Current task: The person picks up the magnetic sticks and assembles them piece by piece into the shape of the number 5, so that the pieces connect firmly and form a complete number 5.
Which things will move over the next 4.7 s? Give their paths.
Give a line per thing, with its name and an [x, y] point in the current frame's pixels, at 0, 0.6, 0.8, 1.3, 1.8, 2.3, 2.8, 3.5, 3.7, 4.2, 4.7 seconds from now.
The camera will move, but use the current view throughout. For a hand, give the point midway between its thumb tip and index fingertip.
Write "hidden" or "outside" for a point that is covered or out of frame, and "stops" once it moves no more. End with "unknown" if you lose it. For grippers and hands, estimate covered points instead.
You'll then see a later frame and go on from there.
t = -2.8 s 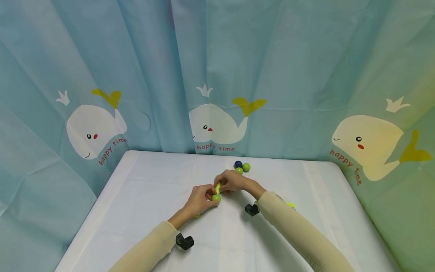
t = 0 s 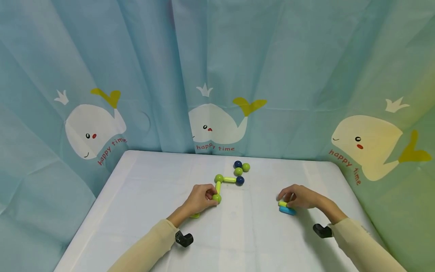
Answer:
lime green magnetic stick: [283, 204] [284, 203] [284, 200] [287, 192] [283, 188] [263, 188] [244, 192] [230, 197] stops
right hand: [290, 204] [290, 204] [291, 200] [294, 192] [290, 189] [269, 188] [250, 191] [237, 197] stops

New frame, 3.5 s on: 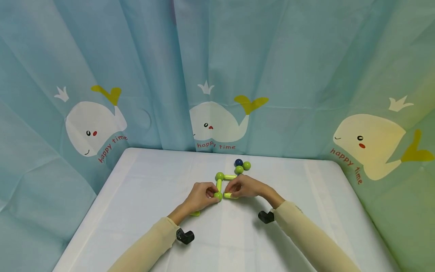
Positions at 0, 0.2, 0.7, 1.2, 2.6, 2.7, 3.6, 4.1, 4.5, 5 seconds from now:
green magnetic ball: [247, 165] [247, 165] [247, 165] [247, 165] [247, 165] [247, 165] [247, 166] [248, 167] [249, 172] [255, 179]
right hand: [237, 195] [236, 196] [237, 197] [237, 197] [255, 163] [255, 163] [255, 164] [256, 166] [257, 171] [263, 179]

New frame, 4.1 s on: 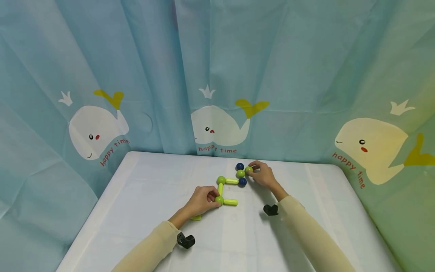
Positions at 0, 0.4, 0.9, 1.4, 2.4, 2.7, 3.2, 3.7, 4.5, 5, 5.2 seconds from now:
green magnetic ball: [249, 171] [251, 175] [256, 183] [253, 194] [244, 203] stops
right hand: [257, 169] [258, 175] [264, 183] [261, 194] [253, 202] [251, 203] [251, 203] [259, 200] [290, 203] [291, 210] [292, 212]

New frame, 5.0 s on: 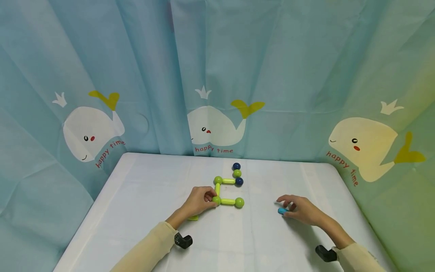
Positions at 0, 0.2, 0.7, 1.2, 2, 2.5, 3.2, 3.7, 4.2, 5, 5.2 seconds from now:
light blue magnetic stick: [284, 212] [284, 212] [283, 211] [283, 211] [280, 204] [275, 206] [256, 214] [244, 217] [241, 215] stops
right hand: [287, 209] [288, 211] [289, 213] [289, 213] [287, 203] [281, 203] [262, 211] [252, 212] [249, 211] stops

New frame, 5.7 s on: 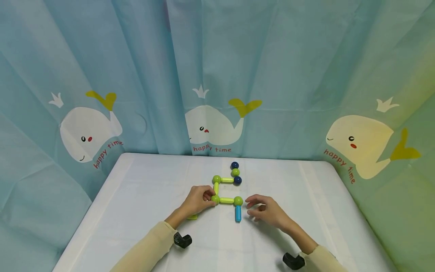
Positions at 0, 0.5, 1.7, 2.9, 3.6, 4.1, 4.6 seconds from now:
green magnetic ball: [235, 172] [235, 172] [235, 172] [235, 172] [245, 175] [248, 178] [253, 186]
right hand: [254, 207] [263, 194] [249, 171] [243, 172] [253, 175] [256, 178] [261, 186]

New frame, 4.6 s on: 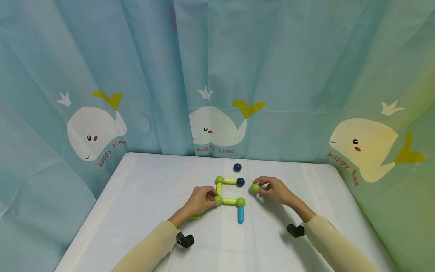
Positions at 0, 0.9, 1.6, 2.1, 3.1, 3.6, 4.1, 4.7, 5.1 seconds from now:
lime green magnetic stick: [229, 202] [231, 195] stops
green magnetic ball: [241, 202] [242, 196] stops
light blue magnetic stick: [241, 215] [242, 207] stops
green magnetic ball: [256, 187] [252, 207] [248, 216] stops
green magnetic ball: [218, 199] [220, 193] stops
left hand: [227, 200] [229, 194] [230, 192] [231, 191] [252, 204] [253, 208] stops
right hand: [264, 188] [260, 208] [255, 216] [255, 219] [255, 220] [256, 221] [255, 220] [254, 217] [253, 217]

